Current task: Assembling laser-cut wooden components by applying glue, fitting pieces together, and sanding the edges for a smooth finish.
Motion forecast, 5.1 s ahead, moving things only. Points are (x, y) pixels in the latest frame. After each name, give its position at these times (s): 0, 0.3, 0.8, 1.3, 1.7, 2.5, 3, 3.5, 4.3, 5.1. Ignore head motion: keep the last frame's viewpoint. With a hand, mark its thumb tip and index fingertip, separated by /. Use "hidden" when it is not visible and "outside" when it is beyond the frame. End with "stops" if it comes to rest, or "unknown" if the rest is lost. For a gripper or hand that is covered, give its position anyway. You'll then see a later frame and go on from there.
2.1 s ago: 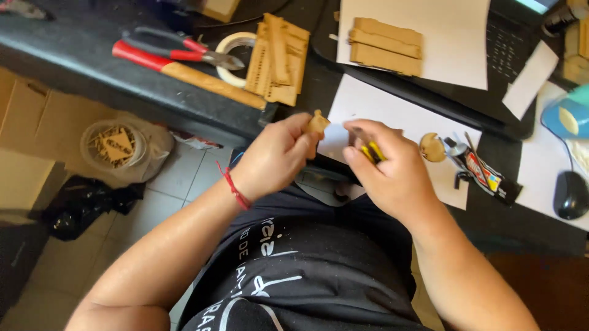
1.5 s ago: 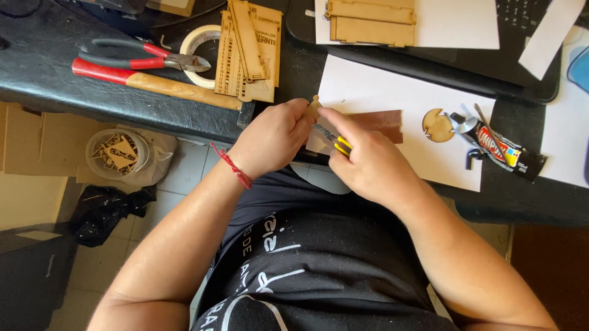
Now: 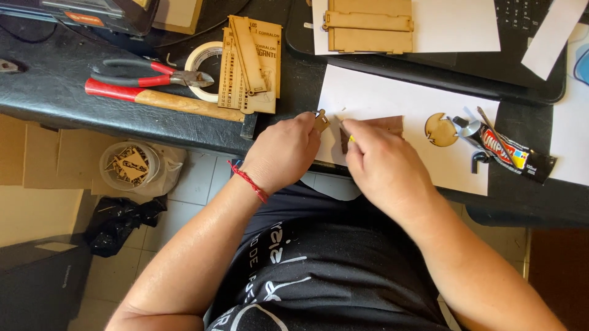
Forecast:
long laser-cut wooden strip: (318, 122) (316, 124) (318, 126) (321, 127) (315, 129) (305, 145) (270, 194) (272, 207) hidden (236, 204)
yellow utility knife: (352, 138) (359, 119) (333, 132) (342, 124) (350, 118) (353, 134) (312, 110) (316, 204) (332, 204) (284, 199)
left hand: (312, 129)/(311, 139) (313, 129)/(311, 145) (314, 126)/(311, 144) (315, 129)/(308, 143) (315, 132)/(309, 148) (306, 144)/(297, 165) (271, 194)/(266, 207) (272, 213)/(269, 202) (92, 178)/(97, 177) (238, 228)/(247, 217)
right hand: (353, 144)/(343, 122) (364, 125)/(349, 113) (342, 141)/(330, 122) (341, 138)/(329, 121) (340, 124)/(326, 109) (312, 131)/(313, 134) (320, 109)/(330, 120) (288, 202)/(282, 201) (303, 207)/(291, 189) (255, 204)/(254, 189)

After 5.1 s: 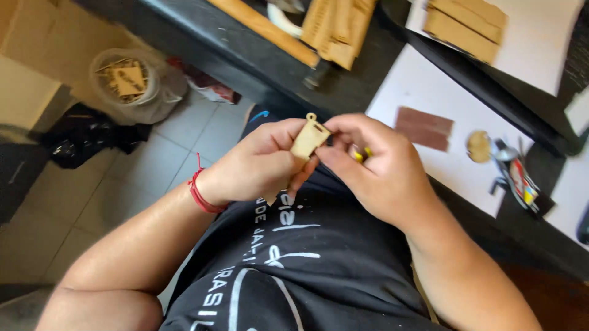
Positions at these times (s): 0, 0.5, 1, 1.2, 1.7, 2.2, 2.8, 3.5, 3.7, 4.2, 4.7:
long laser-cut wooden strip: (307, 143) (383, 165) (348, 165) (353, 166) (350, 188) (344, 180) (344, 193) (349, 192) (358, 183) (399, 165) (475, 156)
yellow utility knife: (361, 153) (445, 197) (410, 222) (405, 227) (381, 144) (398, 159) (419, 178) (417, 183) (431, 175) (457, 209) (515, 220)
left hand: (301, 167)/(316, 158) (334, 185)/(346, 178) (323, 140)/(325, 134) (327, 131)/(333, 134) (362, 130)/(330, 159) (354, 124)/(328, 152) (367, 150)/(337, 171) (352, 219)/(318, 203) (339, 208)/(315, 205) (351, 164)/(363, 132) (438, 103)/(417, 121)
right hand: (329, 148)/(330, 134) (440, 158)/(441, 161) (374, 210)/(392, 209) (368, 227)/(387, 219) (388, 147)/(386, 142) (367, 200)/(357, 195) (399, 164)/(391, 149) (384, 175)/(388, 196) (406, 165)/(408, 190) (452, 179)/(439, 202) (518, 194)/(505, 197)

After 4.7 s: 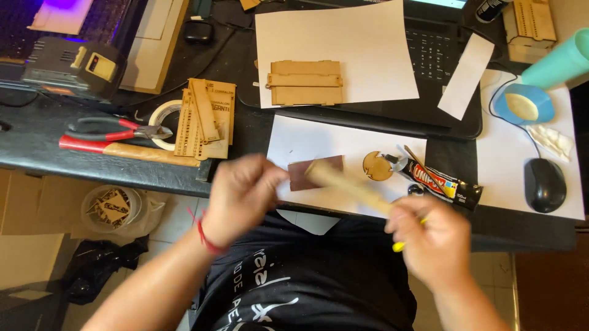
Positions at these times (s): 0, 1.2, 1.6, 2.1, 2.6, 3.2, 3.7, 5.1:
long laser-cut wooden strip: (354, 188) (200, 154) (236, 185) (229, 195) (251, 179) (286, 170) (293, 164) (262, 169)
yellow utility knife: (410, 234) (378, 75) (268, 182) (257, 202) (296, 206) (311, 221) (314, 218) (289, 152)
left hand: (281, 169)/(279, 185) (156, 138)/(164, 114) (196, 164)/(207, 139) (202, 184)/(208, 178) (219, 156)/(228, 158) (233, 176)/(243, 184) (244, 179)/(252, 182) (268, 152)/(282, 177)
right hand: (401, 209)/(393, 215) (347, 59)/(354, 57) (242, 194)/(254, 192) (243, 198)/(263, 207) (264, 207)/(282, 225) (289, 188)/(289, 198) (292, 185)/(297, 198) (303, 159)/(291, 144)

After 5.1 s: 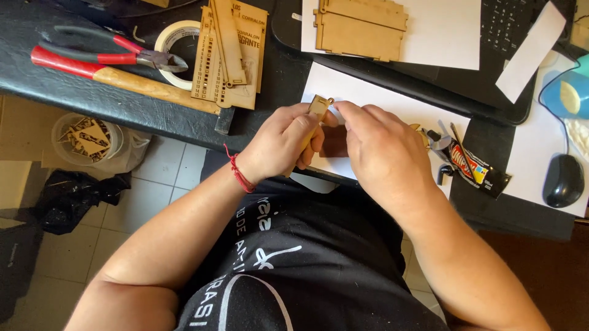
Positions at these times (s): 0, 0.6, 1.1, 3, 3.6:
long laser-cut wooden strip: (306, 131) (311, 128) (305, 128) hidden (396, 42)
yellow utility knife: (337, 114) (335, 113) hidden hidden (470, 66)
left hand: (318, 112)/(329, 145) (320, 113)/(327, 144) (312, 109)/(326, 128) (173, 203)/(180, 210) (201, 172)/(185, 191)
right hand: (354, 125)/(339, 105) (349, 122)/(342, 119) (366, 116)/(357, 109) unknown

